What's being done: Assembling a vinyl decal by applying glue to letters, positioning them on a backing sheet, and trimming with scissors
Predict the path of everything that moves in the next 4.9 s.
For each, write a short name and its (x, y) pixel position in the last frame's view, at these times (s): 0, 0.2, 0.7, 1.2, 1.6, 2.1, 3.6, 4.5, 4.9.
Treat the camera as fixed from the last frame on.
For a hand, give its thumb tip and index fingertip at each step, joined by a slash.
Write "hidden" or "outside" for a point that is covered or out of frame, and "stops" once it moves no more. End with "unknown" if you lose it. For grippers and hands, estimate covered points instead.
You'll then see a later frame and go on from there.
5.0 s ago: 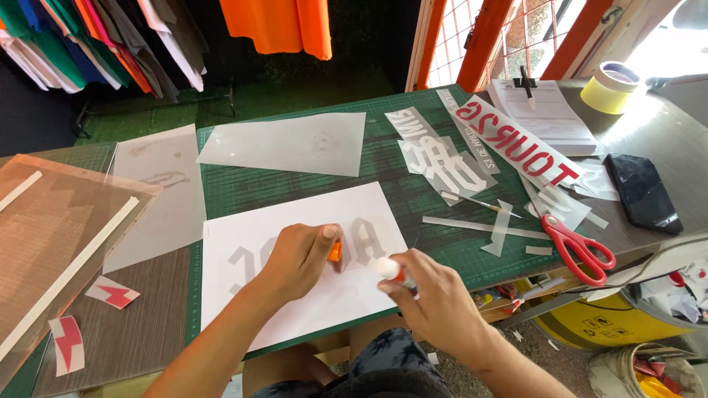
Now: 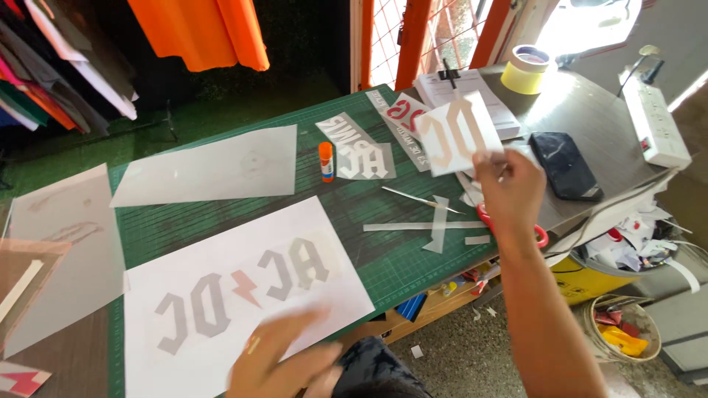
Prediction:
red-handled scissors: (535, 234) (535, 234) (508, 214) (493, 228) (482, 237) (430, 225) (423, 240) stops
white DC letter decal: (457, 135) (427, 210) (413, 201) (404, 200) (391, 193) (381, 185) stops
left hand: (355, 345)/(365, 329) (403, 258)/(403, 206) (398, 223)/(401, 204) (396, 221)/(395, 205) (388, 213)/(384, 200) (380, 209)/(372, 193) stops
right hand: (469, 163)/(478, 175) (454, 230)/(458, 234) (510, 245)/(498, 218) (513, 260)/(503, 232) (492, 275)/(491, 244) (435, 255)/(429, 242) (612, 217)/(615, 191) (621, 188)/(621, 164) (612, 194)/(610, 175)

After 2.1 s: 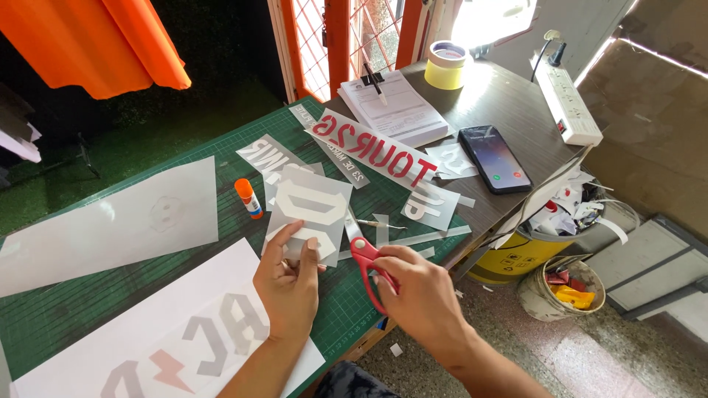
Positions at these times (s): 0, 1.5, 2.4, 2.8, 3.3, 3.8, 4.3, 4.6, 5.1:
red-handled scissors: (365, 254) (364, 267) (364, 267) (364, 267) (364, 267) (358, 264) (365, 258) (420, 286) (392, 318)
white DC letter decal: (309, 214) (313, 215) (312, 216) (313, 216) (313, 216) (310, 216) (303, 211) (293, 229) (327, 296)
left hand: (311, 242)/(301, 225) (315, 245)/(305, 226) (316, 245)/(306, 227) (316, 245)/(306, 227) (316, 244)/(307, 227) (314, 244)/(304, 225) (303, 236)/(294, 219) (296, 256)/(284, 232) (332, 323)/(317, 304)
right hand: (379, 278)/(372, 265) (541, 205)/(540, 180) (545, 173)/(542, 150) (538, 182)/(533, 163) (528, 187)/(527, 162) (378, 285)/(371, 257) (378, 280)/(374, 261) (440, 317)/(399, 284) (401, 359)/(381, 321)

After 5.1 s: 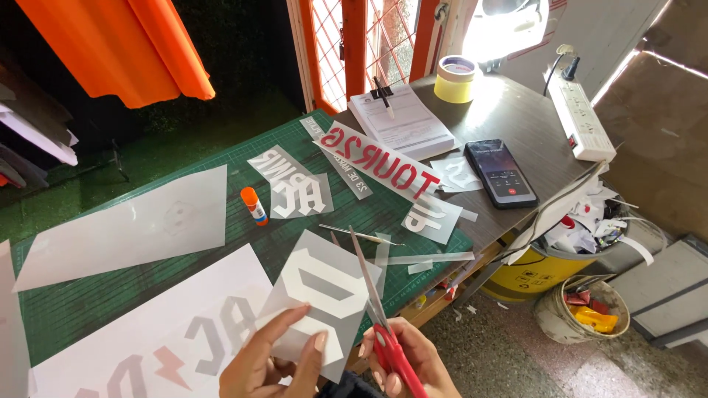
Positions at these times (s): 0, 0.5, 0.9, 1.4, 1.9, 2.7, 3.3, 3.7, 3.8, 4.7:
red-handled scissors: (383, 329) (386, 326) (388, 325) (385, 327) (384, 327) (553, 208) (536, 249) (437, 361) (439, 357) (410, 365)
white DC letter decal: (319, 304) (319, 305) (320, 306) (318, 305) (318, 306) (294, 301) (291, 298) (296, 289) (295, 295) (324, 335)
left hand: (322, 330)/(309, 311) (325, 334)/(309, 314) (327, 334)/(312, 314) (326, 331)/(309, 309) (326, 332)/(310, 310) (303, 328)/(284, 313) (304, 319)/(288, 304) (294, 317)/(288, 300) (289, 321)/(285, 301) (315, 356)/(318, 328)
right hand: (389, 371)/(374, 332) (389, 369)/(371, 319) (393, 369)/(376, 317) (384, 366)/(365, 322) (380, 372)/(365, 324) (531, 220)/(539, 210) (525, 246)/(508, 247) (472, 393)/(431, 363) (476, 388)/(434, 359) outside/(392, 375)

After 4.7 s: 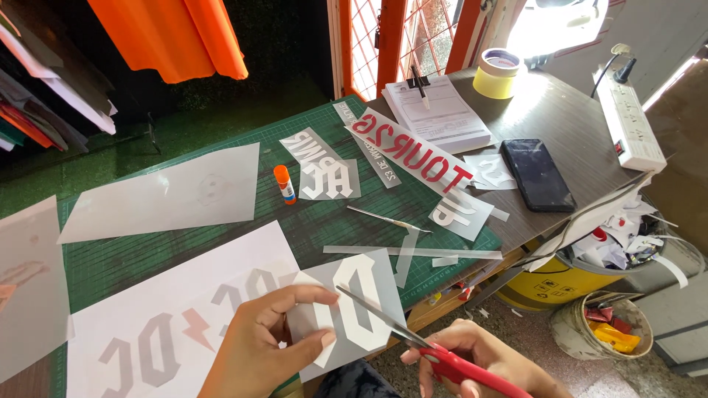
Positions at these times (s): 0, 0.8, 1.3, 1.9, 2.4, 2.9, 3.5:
red-handled scissors: (429, 349) (426, 351) (417, 345) (406, 339) (409, 340) (409, 344) (416, 343)
white DC letter decal: (343, 312) (342, 311) (342, 306) (342, 304) (348, 318) (350, 319) (362, 324)
left hand: (332, 331)/(337, 305) (332, 332)/(336, 304) (334, 334)/(333, 302) (336, 331)/(332, 301) (345, 342)/(345, 312) (346, 347)/(348, 315) (357, 352)/(358, 323)
right hand: (466, 386)/(408, 359) (443, 387)/(397, 357) (422, 382)/(388, 346) (396, 373)/(382, 336) (407, 376)/(389, 372) (395, 376)/(389, 376) (387, 369)/(384, 360)

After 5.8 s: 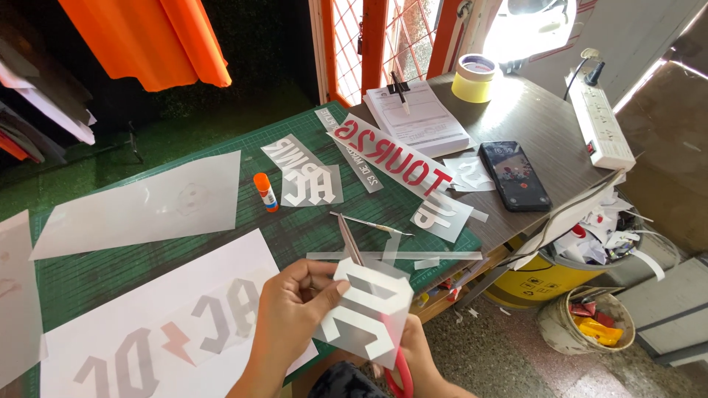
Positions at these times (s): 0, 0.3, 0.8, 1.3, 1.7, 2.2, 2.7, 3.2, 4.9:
red-handled scissors: hidden (397, 291) (413, 296) (399, 329) (399, 327) (400, 329) (395, 319) (412, 306) (506, 271)
white DC letter decal: (365, 311) (336, 307) (339, 304) (330, 324) (335, 326) (334, 323) (332, 312) (288, 280) hidden
left hand: (346, 286)/(341, 276) (318, 280)/(322, 266) (332, 307)/(330, 298) (323, 315)/(317, 329) (328, 318)/(328, 329) (329, 315)/(322, 330) (328, 303)/(325, 314) (277, 291)/(283, 287) (243, 367)/(236, 346)

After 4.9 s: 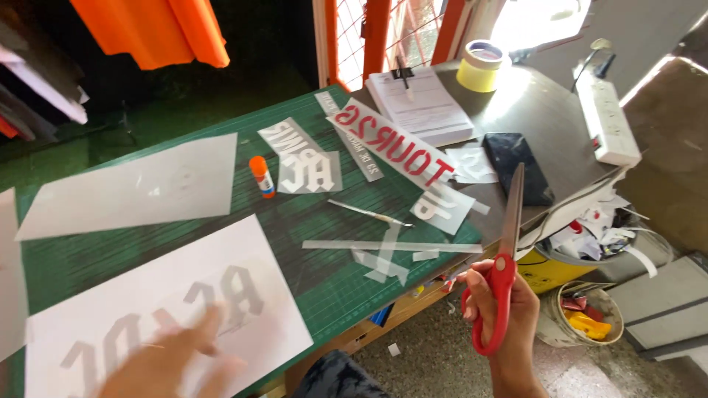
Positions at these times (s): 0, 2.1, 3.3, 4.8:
red-handled scissors: (503, 268) (452, 275) (417, 279) (390, 329)
red lightning bolt decal: hidden (276, 370) (345, 290) (349, 267)
left hand: (232, 357)/(225, 336) outside (348, 310)/(346, 325) (356, 285)/(361, 296)
right hand: (470, 273)/(470, 270) (411, 319)/(395, 311) (390, 324)/(388, 301) (395, 372)/(364, 319)

